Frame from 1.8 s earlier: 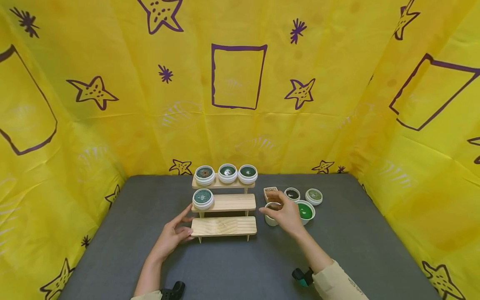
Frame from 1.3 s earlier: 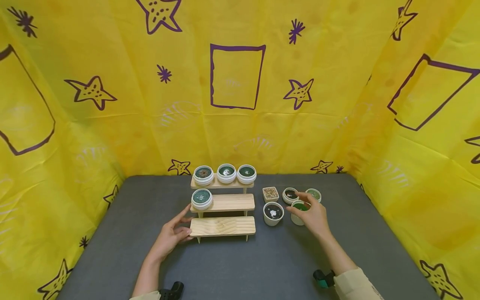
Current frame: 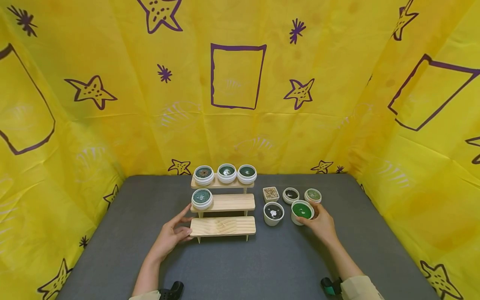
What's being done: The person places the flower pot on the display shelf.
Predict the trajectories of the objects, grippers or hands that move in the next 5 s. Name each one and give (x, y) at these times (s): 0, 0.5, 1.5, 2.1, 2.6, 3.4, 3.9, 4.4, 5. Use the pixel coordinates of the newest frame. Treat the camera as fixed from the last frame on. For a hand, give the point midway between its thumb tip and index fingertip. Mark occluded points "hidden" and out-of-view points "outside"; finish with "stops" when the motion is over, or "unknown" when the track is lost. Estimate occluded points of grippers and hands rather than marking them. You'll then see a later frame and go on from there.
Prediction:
large white pot with bright green filling: (302, 212) (304, 211) (299, 198) (277, 196) (260, 199) (236, 200) (228, 199) (226, 197) (224, 195)
right hand: (302, 210) (304, 210) (298, 197) (277, 195) (259, 198) (233, 199) (226, 198) (224, 196) (222, 195)

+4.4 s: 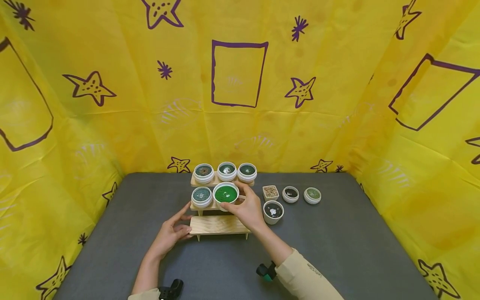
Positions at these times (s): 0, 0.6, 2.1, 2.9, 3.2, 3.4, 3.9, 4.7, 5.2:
right hand: (224, 194) (222, 193) (234, 198) (266, 201) (274, 202) (277, 204) (276, 211) (273, 213) (273, 213)

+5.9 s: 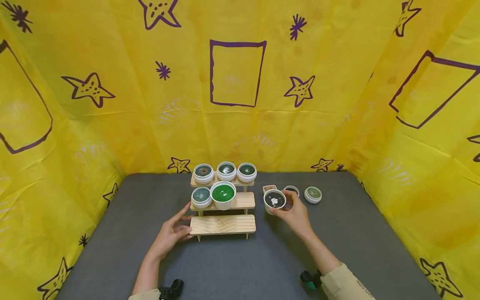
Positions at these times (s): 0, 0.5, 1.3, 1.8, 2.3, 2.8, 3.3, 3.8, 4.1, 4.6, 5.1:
large white pot with dark filling: (275, 201) (266, 195) (261, 194) (251, 195) stops
right hand: (274, 202) (265, 198) (260, 195) (249, 196) (247, 195) (248, 196) (261, 199) (287, 195) (305, 192) (315, 194) (316, 192)

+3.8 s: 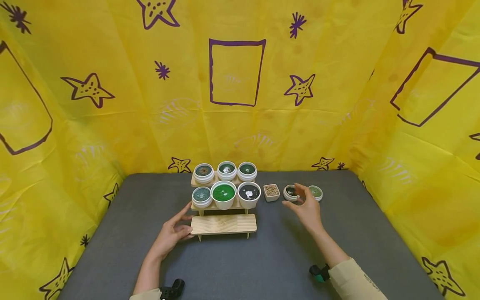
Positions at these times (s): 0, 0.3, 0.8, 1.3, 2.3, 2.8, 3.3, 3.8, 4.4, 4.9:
small white pot with pale green filling: (316, 193) (316, 193) (314, 193) (314, 193) (314, 193) (316, 193) (312, 192) (291, 199) (271, 215) (250, 222)
right hand: (288, 195) (306, 191) (316, 193) (317, 191) (315, 193) (317, 195) (312, 193) (290, 201) (269, 217) (247, 224)

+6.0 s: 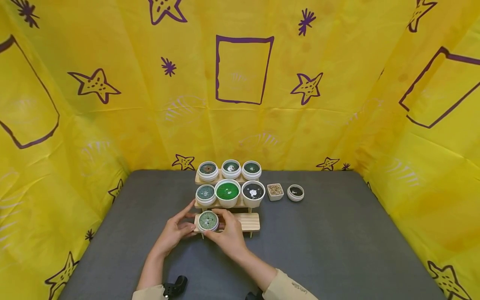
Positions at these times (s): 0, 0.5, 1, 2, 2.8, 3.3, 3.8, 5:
small white pot with dark filling: (295, 193) (295, 193) (295, 193) (295, 193) (295, 193) (297, 192) (297, 192) (285, 197)
right hand: (203, 223) (200, 222) (200, 221) (244, 224) (293, 195) (296, 189) (295, 192) (282, 198)

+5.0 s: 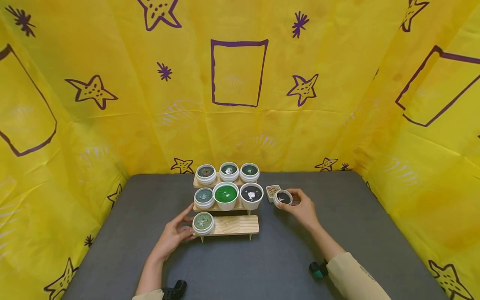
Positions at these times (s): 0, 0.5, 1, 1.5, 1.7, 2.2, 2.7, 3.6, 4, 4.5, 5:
small white pot with dark filling: (283, 198) (268, 214) (262, 218) (250, 222) (245, 222) (231, 226) (228, 224) stops
right hand: (281, 199) (265, 215) (258, 220) (247, 224) (241, 224) (227, 228) (224, 226) (234, 231) (246, 229) (262, 215) (277, 199)

